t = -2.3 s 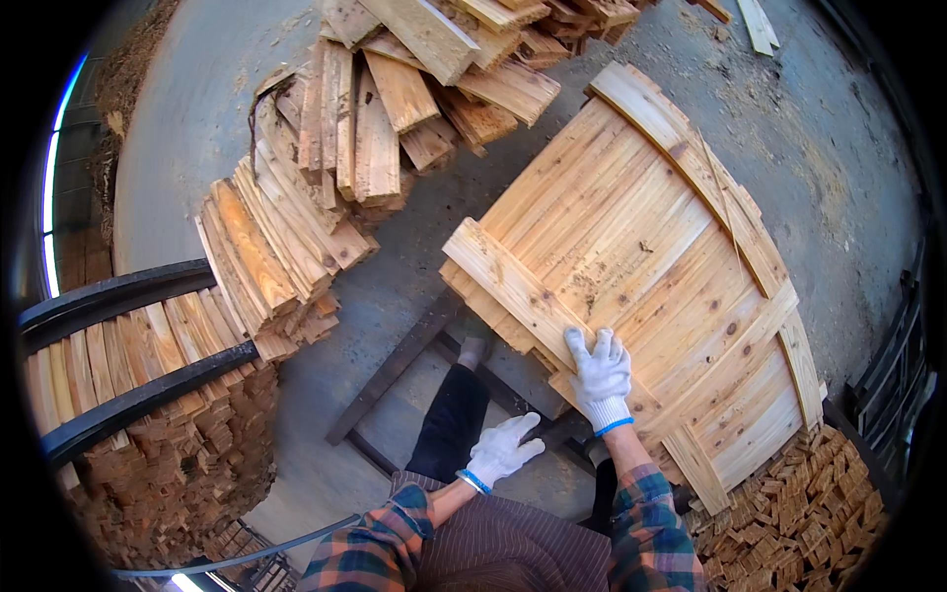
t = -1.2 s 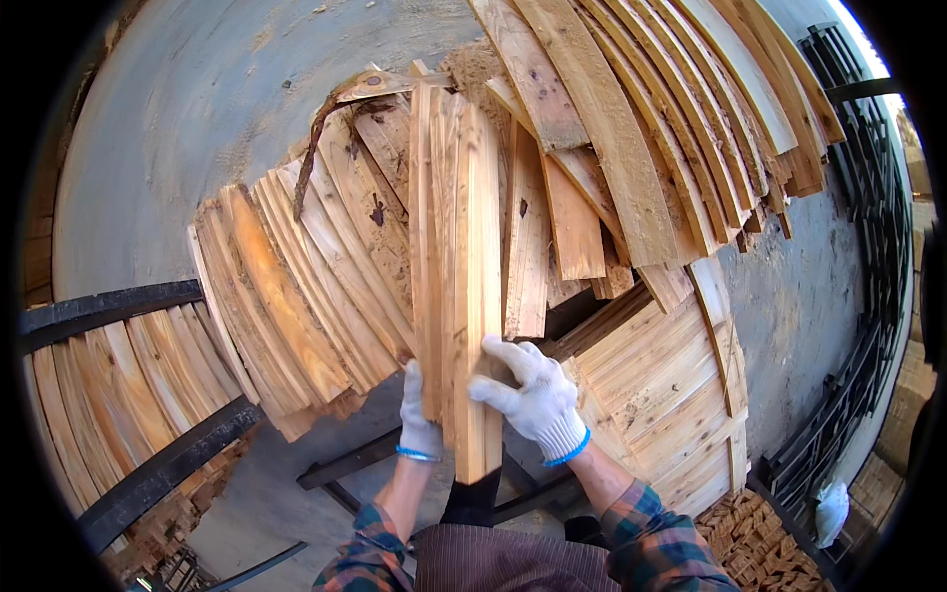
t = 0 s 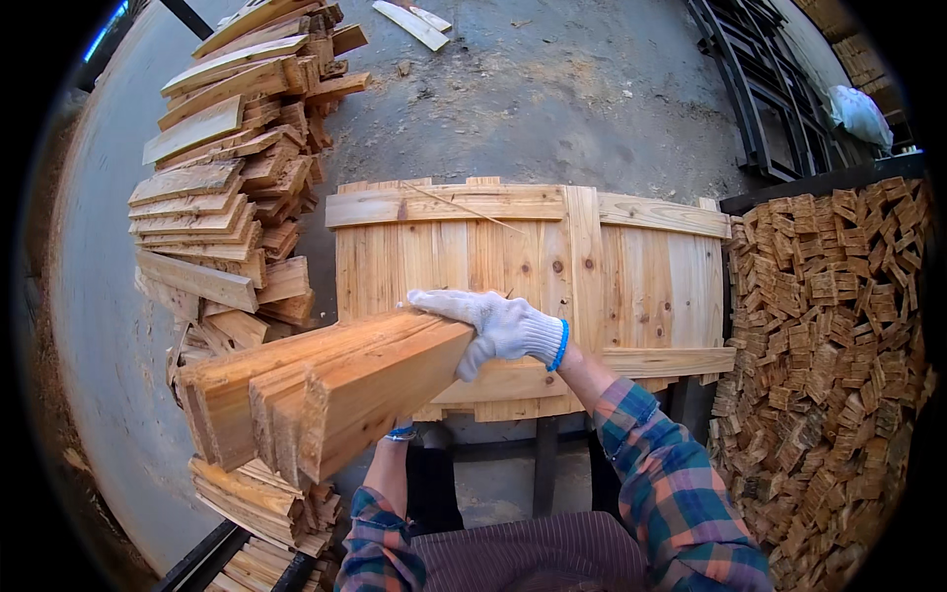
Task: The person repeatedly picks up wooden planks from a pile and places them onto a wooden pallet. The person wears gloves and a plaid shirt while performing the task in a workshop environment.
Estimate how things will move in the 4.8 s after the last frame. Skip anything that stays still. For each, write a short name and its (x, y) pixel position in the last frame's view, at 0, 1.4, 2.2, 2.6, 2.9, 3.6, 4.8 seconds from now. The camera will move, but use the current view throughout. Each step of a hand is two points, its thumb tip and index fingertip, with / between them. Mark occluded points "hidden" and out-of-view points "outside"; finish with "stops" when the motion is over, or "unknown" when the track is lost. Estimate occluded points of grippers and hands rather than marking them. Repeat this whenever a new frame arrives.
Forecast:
bundle of pale wooden planks: (326, 385) (635, 288) (621, 294) (641, 288) (634, 293) (649, 287) (649, 287)
left hand: (403, 376)/(385, 361) (626, 308)/(605, 304) (579, 336)/(552, 297) (573, 337)/(549, 298) (573, 339)/(547, 299) (422, 422)/(387, 429) (284, 519)/(299, 529)
right hand: (459, 384)/(409, 297) (689, 290)/(681, 287) (661, 298)/(680, 280) (671, 301)/(703, 266) (678, 298)/(709, 264) (503, 407)/(497, 376) (298, 512)/(294, 486)

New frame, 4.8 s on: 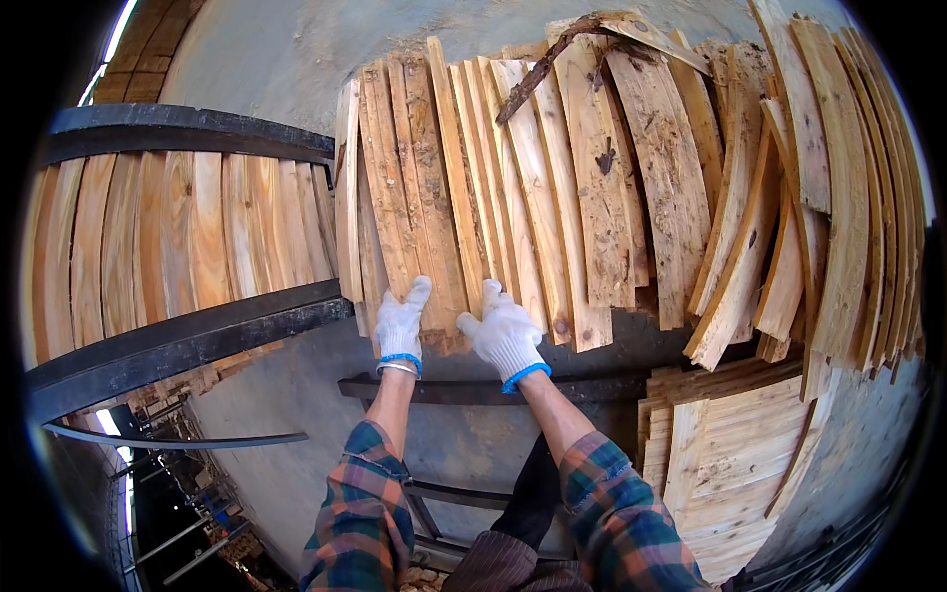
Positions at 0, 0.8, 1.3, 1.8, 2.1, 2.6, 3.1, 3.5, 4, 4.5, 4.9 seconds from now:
orange-stained wooden plank: (451, 185) (554, 419) (707, 528) (736, 521) (701, 575) outside outside (747, 575) (736, 513) (747, 517) (748, 540)
bundle of sawdust-covered planks: (402, 192) (523, 378) (738, 553) (763, 513) (750, 493) (750, 462) (755, 481) (770, 521) (753, 485) (753, 486) (772, 482)
left hand: (430, 280)/(408, 284) (418, 393)/(423, 379) (610, 495)/(589, 424) (733, 489)/(769, 449) (734, 474)/(770, 440) (748, 452)/(783, 430) (732, 463)/(765, 428) (728, 500)/(764, 454) (741, 500)/(746, 458) (749, 491)/(739, 460) (750, 450)/(754, 418)
right hand: (464, 318)/(500, 289) (491, 440)/(481, 412) (643, 542)/(665, 452) (732, 509)/(733, 487) (699, 562)/(706, 544) (670, 591)/(675, 585) (659, 589)/outside (713, 547)/(728, 531) (723, 513)/(718, 498) (726, 519)/(728, 504) (716, 524)/(719, 516)

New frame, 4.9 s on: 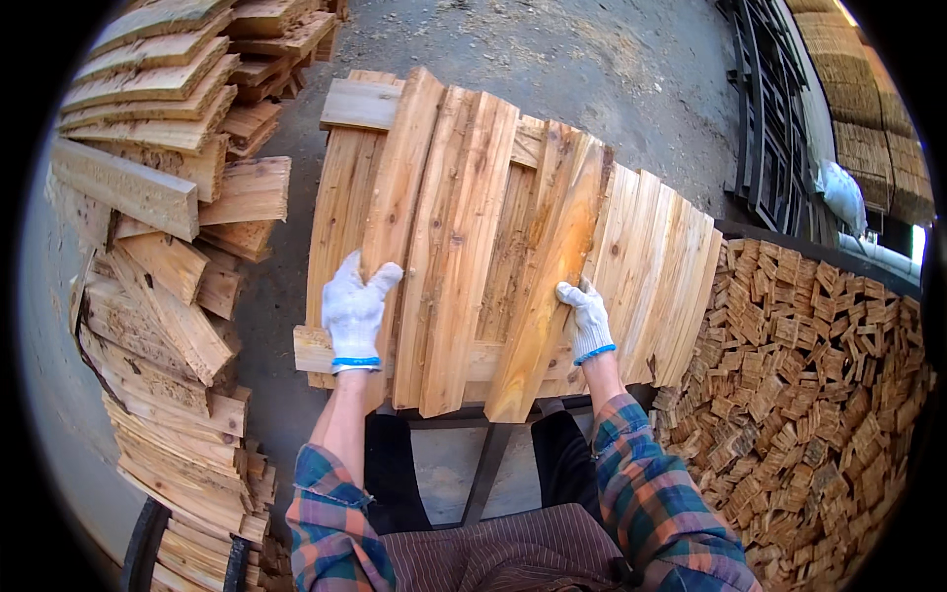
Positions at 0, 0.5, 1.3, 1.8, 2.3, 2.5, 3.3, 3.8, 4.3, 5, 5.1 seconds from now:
orange-stained wooden plank: (555, 281) (532, 266) (506, 258) (531, 264) (554, 265) (563, 257) hidden hidden hidden (560, 264) (560, 264)
bundle of sawdust-covered planks: (436, 244) (425, 241) (402, 233) (405, 240) (406, 252) (404, 259) (345, 245) stops
bundle of knotty wooden planks: (173, 435) (173, 435) (173, 435) (173, 435) (173, 435) (173, 435) (173, 435) (167, 422) (199, 432) (223, 501) (219, 504)
left hand: (394, 266)/(362, 249) (474, 316)/(445, 257) (353, 274)/(300, 248) (305, 254)/(295, 256) (305, 253)/(294, 257) (320, 245)/(314, 255) (236, 462)/(236, 488) (219, 433)/(221, 462) (274, 460)/(278, 457) (299, 522)/(287, 483) (297, 517)/(287, 476)
right hand: (557, 286)/(561, 268) (541, 285)/(536, 266) (457, 289)/(534, 238) (494, 283)/(564, 237) (544, 271)/(573, 236) (554, 266)/(579, 235) (282, 414)/(282, 373) (255, 396)/(269, 383) (257, 427)/(274, 411) (306, 574)/(239, 465) (321, 583)/(235, 469)

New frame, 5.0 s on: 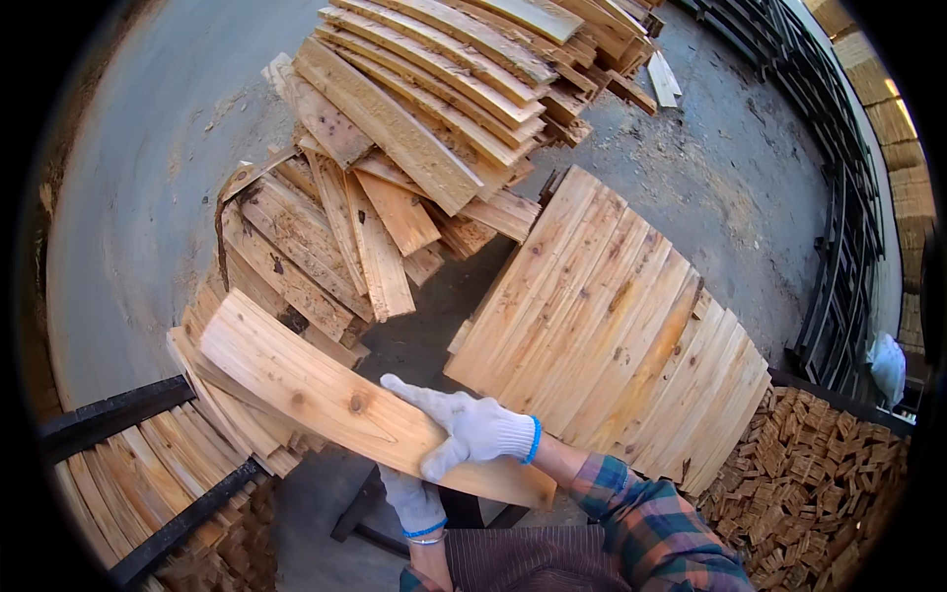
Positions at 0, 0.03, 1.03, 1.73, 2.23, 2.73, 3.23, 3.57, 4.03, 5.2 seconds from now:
bundle of knotty wooden planks: (363, 400) (364, 397) (617, 345) (582, 337) (600, 335) (588, 328) (605, 339) stops
left hand: (393, 457)/(383, 428) (395, 452)/(389, 422) (594, 376)/(579, 349) (570, 365)/(537, 320) (587, 371)/(551, 330) (582, 370)/(539, 327) (541, 381)/(516, 356) (426, 425)/(411, 419) (328, 404)/(287, 416) (310, 391)/(264, 403)
right hand: (422, 483)/(396, 381) (444, 490)/(409, 377) (632, 371)/(604, 354) (668, 391)/(661, 380) (651, 373)/(678, 370) (627, 381)/(678, 348) (538, 136)/(566, 66) (548, 103)/(550, 49) (568, 85)/(567, 50) (583, 87)/(588, 53)

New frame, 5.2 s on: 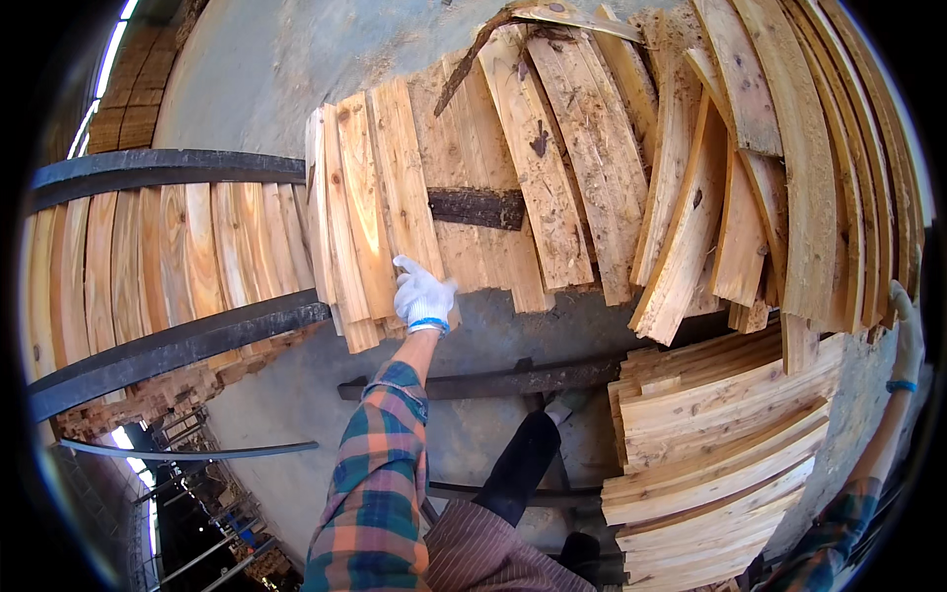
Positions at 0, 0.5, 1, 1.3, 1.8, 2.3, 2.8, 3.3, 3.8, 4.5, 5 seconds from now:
flat plank with a dark knot: (407, 192) (405, 198) (531, 347) (514, 373) (566, 412) (718, 586) (733, 539) (757, 535) stops
small stack of narrow planks: (358, 207) (358, 207) (358, 207) (353, 220) (384, 370) (756, 470) (720, 469) (723, 490) (677, 572) (647, 572) (623, 574)
left hand: (453, 285)/(391, 260) (458, 286)/(401, 269) (574, 497)/(543, 435) (370, 331)/(353, 334) (422, 480)/(421, 457) (625, 578)/(632, 549) (630, 552)/(634, 535) (637, 564)/(640, 555) outside/(596, 583) (686, 572)/(701, 548) outside/(617, 581)
right hand: (895, 285)/(914, 260) (901, 285)/(918, 264) (536, 407)/(553, 355) (542, 428)/(545, 383) (584, 492)/(594, 436) outside (708, 556)/(737, 546) (746, 537)/(767, 534) (675, 579)/(695, 568) (624, 583)/(646, 574) (621, 572)/(601, 571)

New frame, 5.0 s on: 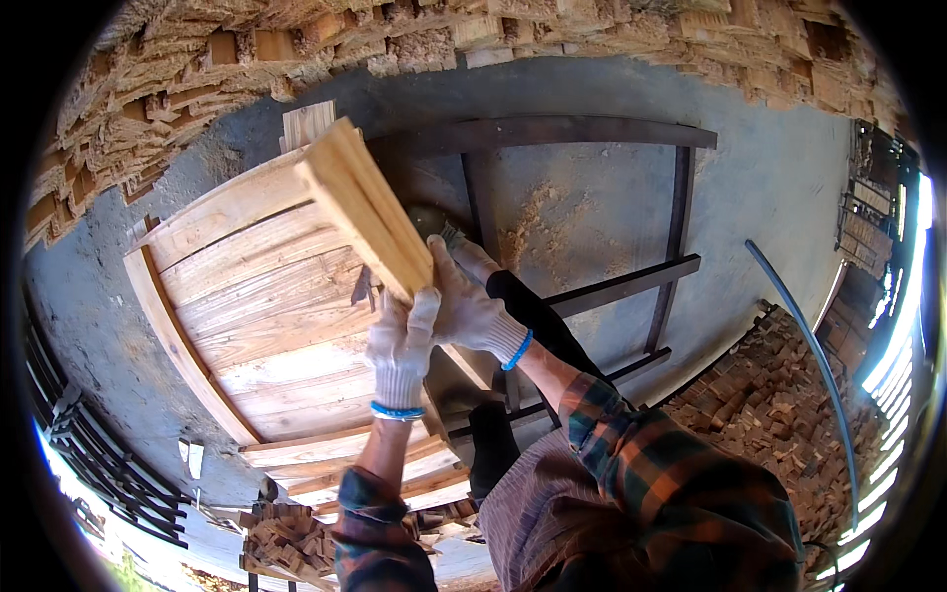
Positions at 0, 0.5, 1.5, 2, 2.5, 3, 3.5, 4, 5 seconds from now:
bundle of knotty wooden planks: (355, 471) (355, 471) (355, 471) (355, 471) (377, 481) (367, 456) (376, 473) (291, 382) (275, 325)
small stack of narrow planks: (388, 237) (419, 240) (380, 251) (330, 335) (341, 371) stops
left hand: (428, 297)/(406, 278) (250, 179)/(237, 182) (256, 186)/(225, 179) (550, 370)/(541, 352) (421, 493)/(430, 511) (398, 475)/(404, 489) (407, 489)/(406, 477) (321, 427)/(309, 403) (261, 327)/(253, 385)
right hand: (413, 330)/(441, 236) (407, 286)/(423, 223) (413, 333)/(410, 267) (349, 311)/(333, 341) (372, 397)/(320, 399) (378, 462)/(323, 453) (384, 497)/(361, 463) (287, 434)/(269, 386) (239, 315)/(234, 274)

